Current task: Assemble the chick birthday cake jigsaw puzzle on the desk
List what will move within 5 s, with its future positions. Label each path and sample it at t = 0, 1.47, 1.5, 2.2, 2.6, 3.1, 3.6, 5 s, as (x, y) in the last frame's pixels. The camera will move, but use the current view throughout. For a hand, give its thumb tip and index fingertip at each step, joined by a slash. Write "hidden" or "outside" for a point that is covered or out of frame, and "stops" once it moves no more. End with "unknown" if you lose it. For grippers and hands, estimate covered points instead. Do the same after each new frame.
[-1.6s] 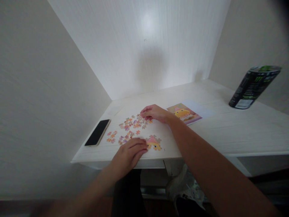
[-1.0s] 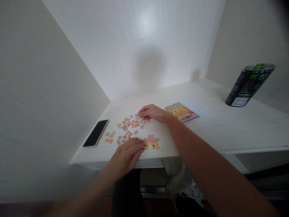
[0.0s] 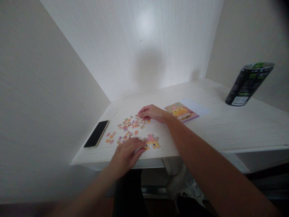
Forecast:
yellow puzzle piece with chick eye: (147, 147) (143, 152) (143, 152) (145, 148) (145, 146) stops
left hand: (143, 151)/(146, 145) (140, 154)/(146, 146) (140, 154)/(146, 147) (142, 151)/(143, 148) (144, 150)/(147, 148) (143, 154)/(148, 148) (142, 156)/(147, 148) (144, 158)/(148, 151)
right hand: (139, 116)/(138, 116) (139, 116)/(138, 116) (139, 116)/(138, 116) (139, 115)/(138, 115) (139, 115)/(138, 114) (148, 114)/(146, 114) (150, 123)/(148, 122) (149, 138)/(146, 138)

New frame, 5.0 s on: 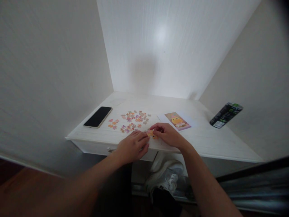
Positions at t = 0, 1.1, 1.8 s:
left hand: (147, 146)/(151, 141) (147, 143)/(151, 140) (146, 139)/(149, 139)
right hand: (154, 132)/(150, 131) (153, 140)/(150, 139) (151, 142)/(149, 139)

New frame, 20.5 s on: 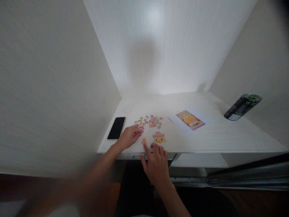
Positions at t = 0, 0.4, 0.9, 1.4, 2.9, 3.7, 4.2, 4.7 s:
small pinkish puzzle piece: hidden hidden hidden hidden hidden (140, 130) (138, 140) (138, 141)
left hand: (142, 135)/(144, 133) (142, 135)/(144, 134) (140, 144)/(143, 143) (140, 145)/(142, 142) (145, 136)/(147, 131) (140, 132)/(143, 130) (137, 142)/(141, 142) (137, 145)/(141, 143)
right hand: (144, 155)/(145, 145) (147, 149)/(147, 142) (149, 143)/(148, 145) (149, 143)/(148, 144) (183, 159)/(184, 158) (168, 163)/(166, 160) (144, 150)/(141, 145) (143, 150)/(140, 143)

